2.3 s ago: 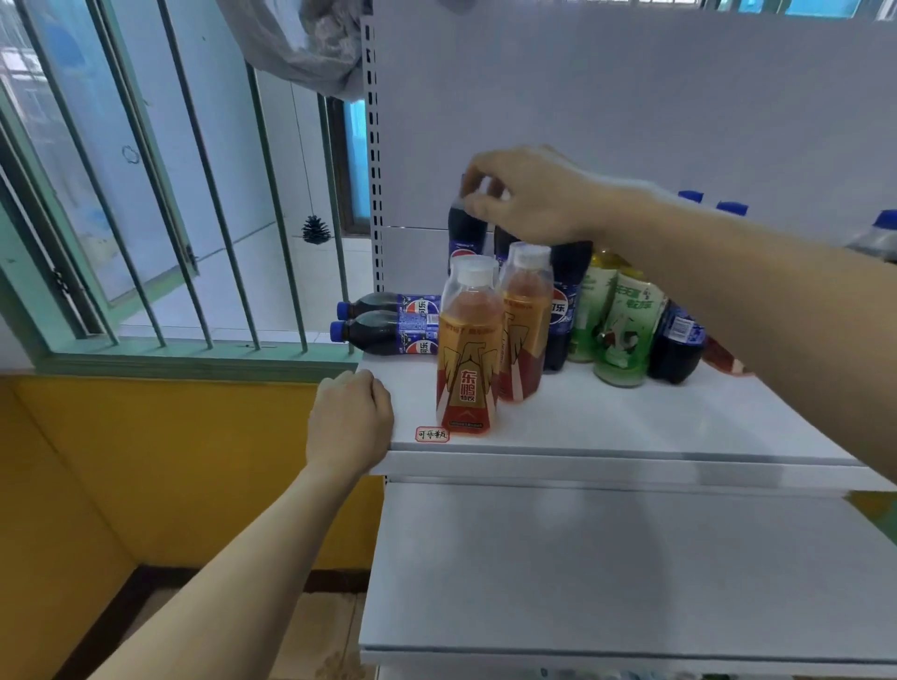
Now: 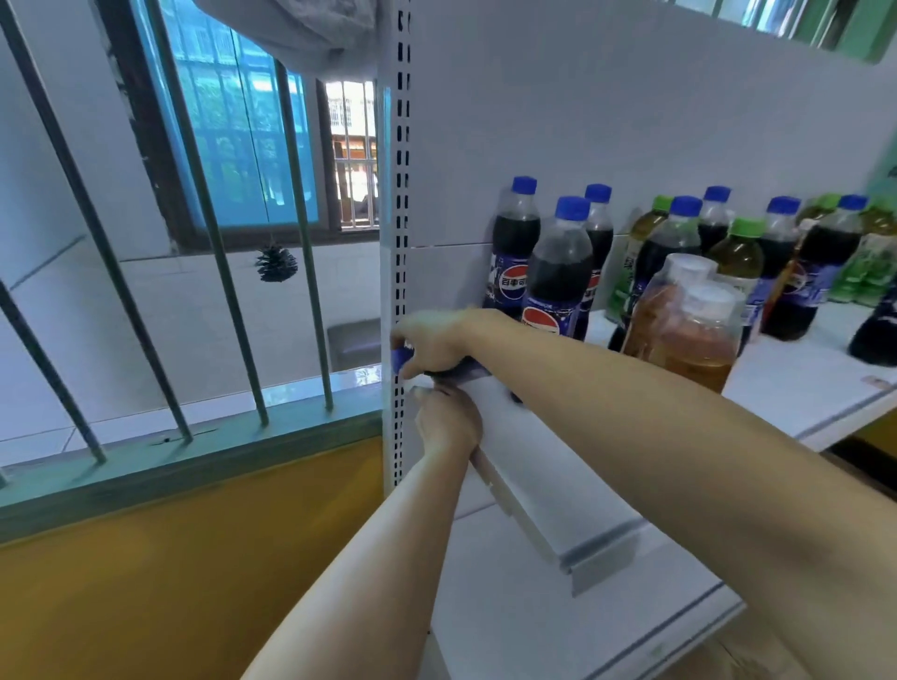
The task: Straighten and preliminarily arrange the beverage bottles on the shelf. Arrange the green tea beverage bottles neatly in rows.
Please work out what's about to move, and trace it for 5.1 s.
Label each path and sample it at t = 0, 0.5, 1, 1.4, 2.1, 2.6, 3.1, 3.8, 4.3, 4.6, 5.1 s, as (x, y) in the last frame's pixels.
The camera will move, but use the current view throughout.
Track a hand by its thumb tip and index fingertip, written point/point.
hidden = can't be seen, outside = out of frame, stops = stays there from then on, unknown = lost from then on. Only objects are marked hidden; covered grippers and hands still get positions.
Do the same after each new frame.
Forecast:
Pepsi bottle with blue cap: (460, 367) (478, 292) (472, 289) (470, 285) (470, 285) hidden hidden hidden hidden hidden hidden
orange energy drink bottle: hidden hidden hidden outside outside outside outside outside outside outside (834, 272)
right hand: (402, 375)/(402, 368) (453, 222)/(454, 184) (467, 214)/(473, 179) (473, 290)/(471, 251) (871, 502)/(854, 456) outside outside outside outside outside (844, 303)/(817, 272)

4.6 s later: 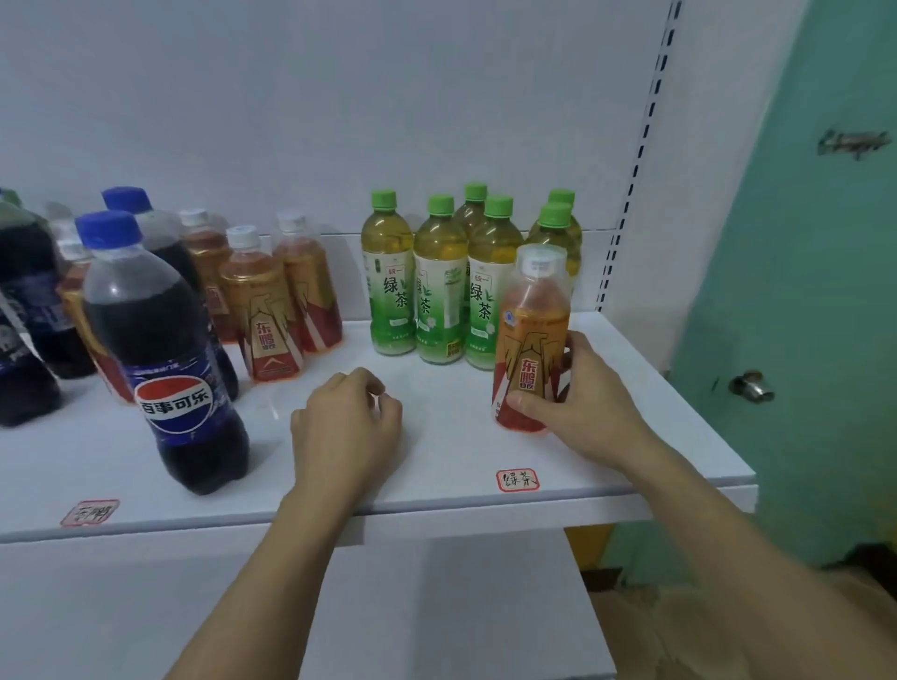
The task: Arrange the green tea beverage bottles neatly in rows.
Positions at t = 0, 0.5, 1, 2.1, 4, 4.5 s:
orange energy drink bottle: (530, 344) (358, 314) (343, 308) stops
green tea bottle: (566, 220) (566, 220) (566, 220) (566, 220) (566, 220) (542, 248)
left hand: (384, 395)/(381, 387) (368, 419)/(356, 436) (377, 423)/(365, 435) (580, 383)/(501, 369) (575, 365)/(489, 373) (569, 370)/(488, 372)
right hand: (504, 393)/(536, 336) (342, 367)/(382, 311) (468, 357)/(466, 341) (581, 333)/(579, 317) (484, 163)/(462, 152) (519, 212)/(508, 203)

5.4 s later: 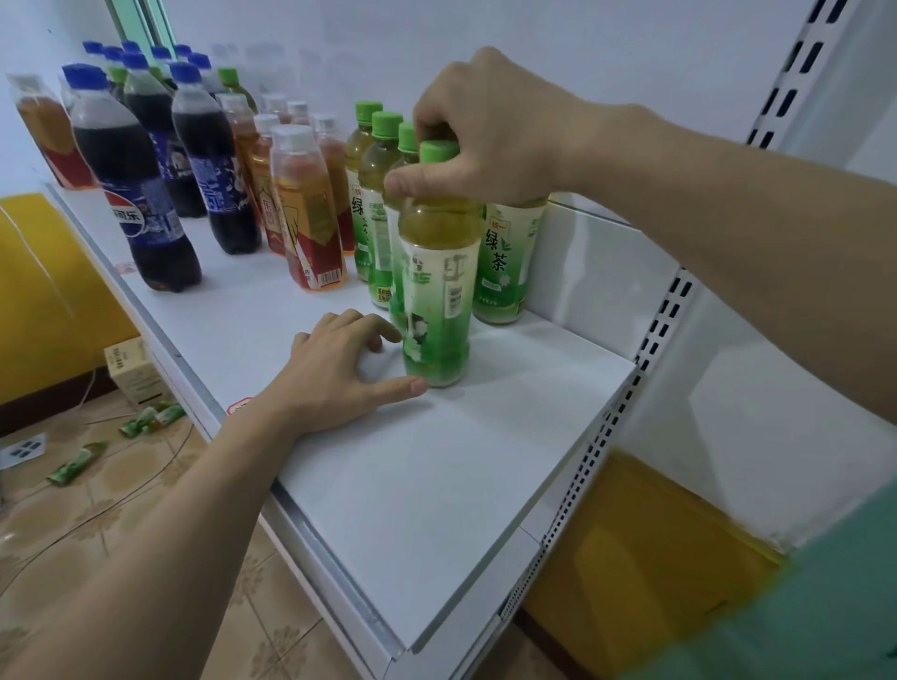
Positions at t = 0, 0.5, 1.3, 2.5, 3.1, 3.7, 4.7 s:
green tea bottle: (401, 231) (401, 231) (401, 231) (405, 234) (417, 241) (436, 256) (511, 264)
green tea bottle: (439, 271) (465, 273) (560, 246) (556, 180) stops
left hand: (425, 379)/(401, 342) (422, 387)/(401, 357) (418, 380)/(400, 358) (454, 353)/(442, 294) (456, 361)/(445, 272) (459, 380)/(455, 289) (517, 364)/(504, 318)
right hand: (390, 179)/(455, 173) (419, 174)/(451, 169) (544, 171)/(550, 165) (403, 135)/(458, 160) (412, 166)/(443, 148) (424, 169)/(480, 162) (512, 172)/(512, 187)

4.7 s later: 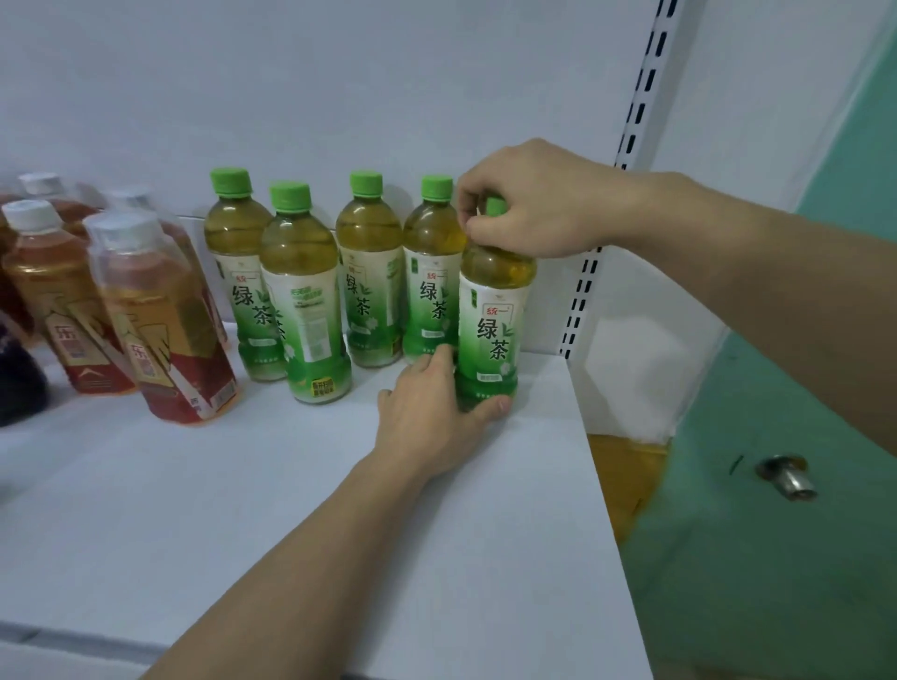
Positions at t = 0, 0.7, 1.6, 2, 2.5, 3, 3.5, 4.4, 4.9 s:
green tea bottle: (244, 278) (244, 278) (244, 278) (244, 278) (244, 278) (244, 278) (244, 278) (240, 286) (336, 280)
green tea bottle: (306, 294) (300, 302) (309, 307) (416, 308) (422, 300) (427, 301) (429, 302) (417, 312) (417, 312)
left hand: (511, 397)/(461, 360) (282, 352)/(271, 375) (359, 399)/(321, 352) (441, 389)/(406, 339) (441, 379)/(414, 335) (443, 405)/(415, 341) (449, 404)/(409, 339) (281, 443)/(298, 376) (363, 375)/(341, 322)
right hand: (472, 224)/(467, 238) (256, 199)/(264, 199) (264, 219)/(263, 220) (390, 222)/(380, 221) (512, 316)/(550, 271) (462, 394)/(500, 331) (466, 400)/(508, 331) (219, 185)/(220, 183) (294, 173)/(300, 174)

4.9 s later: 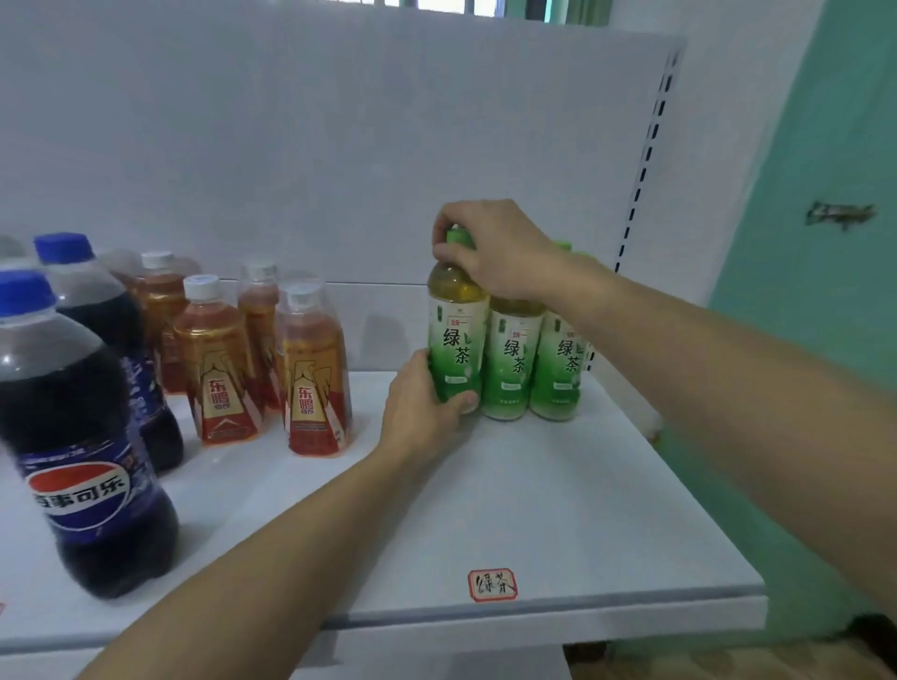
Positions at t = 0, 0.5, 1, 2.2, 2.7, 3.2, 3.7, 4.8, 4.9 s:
green tea bottle: (457, 322) (460, 333) (462, 335) (455, 334) (452, 333) (456, 343) stops
green tea bottle: (448, 315) (448, 315) (437, 296) (444, 276) stops
left hand: (475, 396)/(445, 357) (481, 403)/(441, 367) (476, 404)/(448, 361) (477, 422)/(457, 366) (473, 423)/(449, 371) (459, 436)/(428, 399) (261, 560)/(292, 501) outside outside
right hand: (435, 246)/(436, 246) (431, 211)/(442, 220) (439, 272)/(453, 251) (535, 408)/(555, 355) (529, 402)/(554, 351) (575, 365)/(615, 338) (219, 338)/(202, 272) outside outside

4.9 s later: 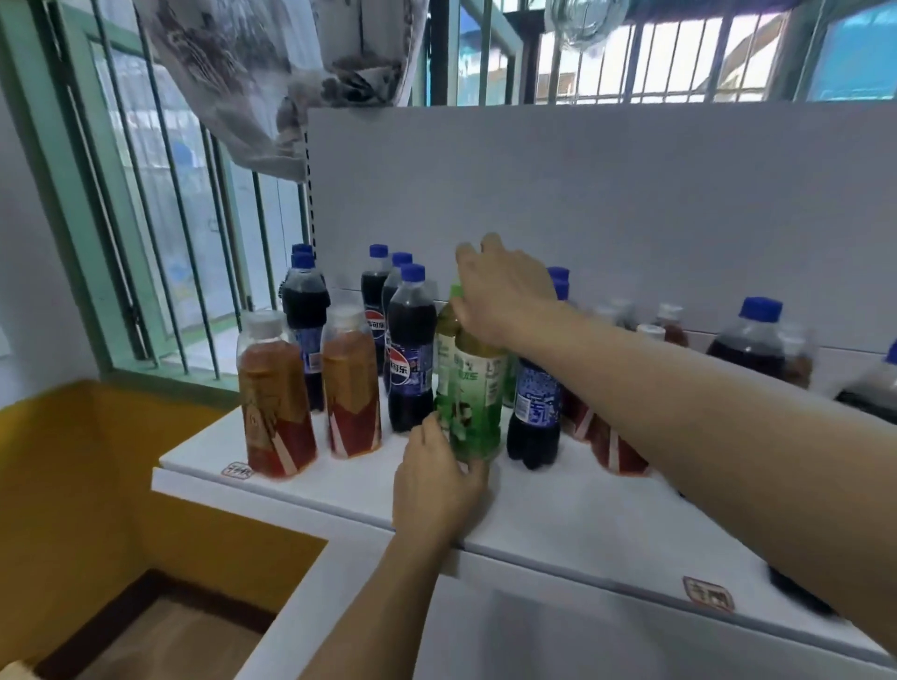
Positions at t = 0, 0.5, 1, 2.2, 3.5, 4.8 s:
green tea bottle: (476, 379) (488, 374) outside outside outside outside
green tea bottle: (448, 351) (448, 351) (448, 351) (448, 351) (448, 351) (488, 284)
left hand: (488, 445)/(440, 406) (501, 450)/(450, 400) outside outside outside (491, 389)/(456, 320)
right hand: (458, 291)/(465, 264) (494, 286)/(504, 276) outside outside outside (479, 210)/(479, 209)

